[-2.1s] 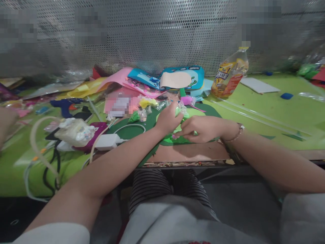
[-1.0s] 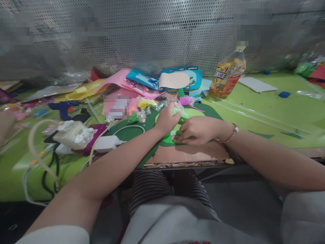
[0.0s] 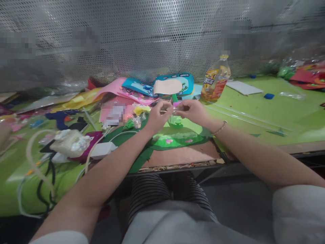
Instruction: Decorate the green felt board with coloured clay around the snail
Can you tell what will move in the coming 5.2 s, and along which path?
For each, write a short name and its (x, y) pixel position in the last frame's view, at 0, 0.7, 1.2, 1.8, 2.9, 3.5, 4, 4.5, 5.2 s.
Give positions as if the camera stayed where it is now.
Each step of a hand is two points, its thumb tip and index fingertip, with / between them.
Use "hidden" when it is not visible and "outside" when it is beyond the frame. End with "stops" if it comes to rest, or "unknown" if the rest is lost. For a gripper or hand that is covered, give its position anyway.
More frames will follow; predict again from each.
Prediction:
light green clay in clear wrapper: (174, 119) (173, 117) (172, 116) hidden hidden hidden (182, 95) stops
bright green clay in clear wrapper: (130, 124) (130, 124) (130, 124) (130, 124) (130, 124) (130, 124) (130, 124) (143, 119) (165, 110)
left hand: (173, 109)/(172, 108) (170, 106)/(170, 110) (172, 108)/(169, 114) (176, 114)/(177, 120) (182, 125)/(170, 108) (162, 122)/(168, 114) (160, 122)/(164, 114) (142, 116)/(139, 114) (168, 115)/(167, 110)
right hand: (171, 113)/(178, 114) (174, 112)/(173, 112) (175, 112)/(176, 116) (178, 115)/(179, 118) unknown

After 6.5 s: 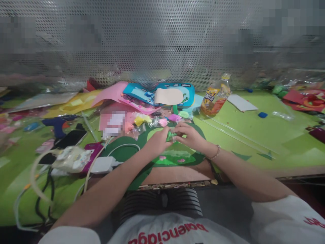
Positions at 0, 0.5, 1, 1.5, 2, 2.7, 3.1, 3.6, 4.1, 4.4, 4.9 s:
bright green clay in clear wrapper: (170, 136) (170, 136) (167, 135) (146, 122) (136, 140) stops
left hand: (172, 140)/(171, 135) (172, 140)/(171, 134) (175, 141)/(172, 135) (150, 126)/(143, 120) (148, 152)/(154, 150) (163, 168)/(164, 156) (162, 166)/(160, 153) stops
right hand: (173, 137)/(172, 136) (176, 134)/(176, 134) (173, 137)/(171, 138) (182, 122)/(179, 121) (181, 122)/(179, 125) (165, 146)/(162, 147) (167, 151)/(157, 152) (173, 151)/(162, 152) (167, 159)/(160, 155) (175, 150)/(161, 144) (174, 155)/(159, 149)

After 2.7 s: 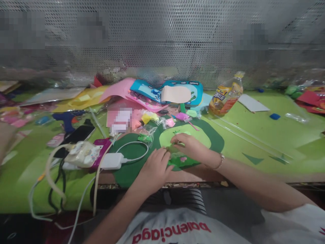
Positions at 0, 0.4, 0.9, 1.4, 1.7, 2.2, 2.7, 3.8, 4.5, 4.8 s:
left hand: (171, 166)/(172, 154) (170, 164)/(167, 152) (170, 165)/(168, 151) (169, 165)/(167, 150) (170, 165)/(168, 150) (170, 164)/(168, 150) (173, 163)/(169, 148) (173, 164)/(166, 147) (173, 164)/(168, 147) (172, 163)/(165, 145)
right hand: (174, 145)/(170, 145) (175, 149)/(165, 150) (181, 150)/(170, 150) (176, 158)/(169, 153) (183, 149)/(169, 142) (183, 154)/(167, 147) (182, 159)/(167, 147) (177, 163)/(167, 150) (177, 159)/(167, 147) (178, 157)/(167, 146)

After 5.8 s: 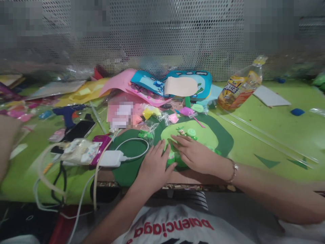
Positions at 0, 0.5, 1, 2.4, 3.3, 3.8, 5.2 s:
bright green clay in clear wrapper: (144, 134) (144, 134) (144, 134) (144, 132) (170, 139) (176, 140) (126, 135)
left hand: (174, 163)/(170, 146) (173, 162)/(169, 144) (174, 162)/(169, 144) (143, 137)/(143, 128) (167, 145)/(167, 140) (171, 146)/(169, 143) (159, 148)/(164, 140)
right hand: (179, 154)/(171, 145) (180, 155)/(172, 148) (178, 154)/(170, 145) (182, 145)/(171, 134) (184, 144)/(176, 143) (187, 143)/(181, 144) (182, 144)/(177, 149)

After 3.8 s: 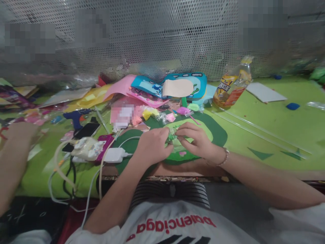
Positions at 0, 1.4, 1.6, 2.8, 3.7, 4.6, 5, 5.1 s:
bright green clay in clear wrapper: (171, 136) (127, 134) stops
left hand: (167, 141)/(165, 139) (156, 144)/(162, 137) (165, 151)/(168, 144) (168, 156)/(167, 142) stops
right hand: (180, 137)/(174, 138) (178, 140)/(173, 145) (178, 141)/(174, 146) (173, 142)/(174, 146) (180, 145)/(173, 145) (181, 150)/(171, 143) (182, 150)/(173, 144) (184, 143)/(176, 141)

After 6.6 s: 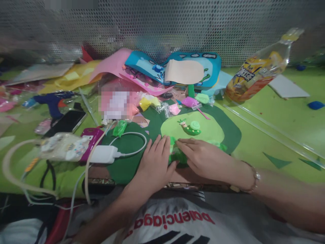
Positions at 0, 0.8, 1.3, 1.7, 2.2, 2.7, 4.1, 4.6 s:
left hand: (174, 160)/(170, 139) (176, 160)/(177, 142) (176, 160)/(175, 141) (175, 159)/(174, 140) (177, 160)/(176, 141) (175, 158)/(171, 136) (174, 152)/(171, 135) (174, 151)/(169, 132)
right hand: (187, 156)/(178, 153) (190, 148)/(183, 144) (189, 151)/(179, 143) (189, 149)/(177, 141) (209, 111)/(203, 106) (209, 119)/(208, 120) (168, 121)/(167, 111) (170, 112)/(171, 105)

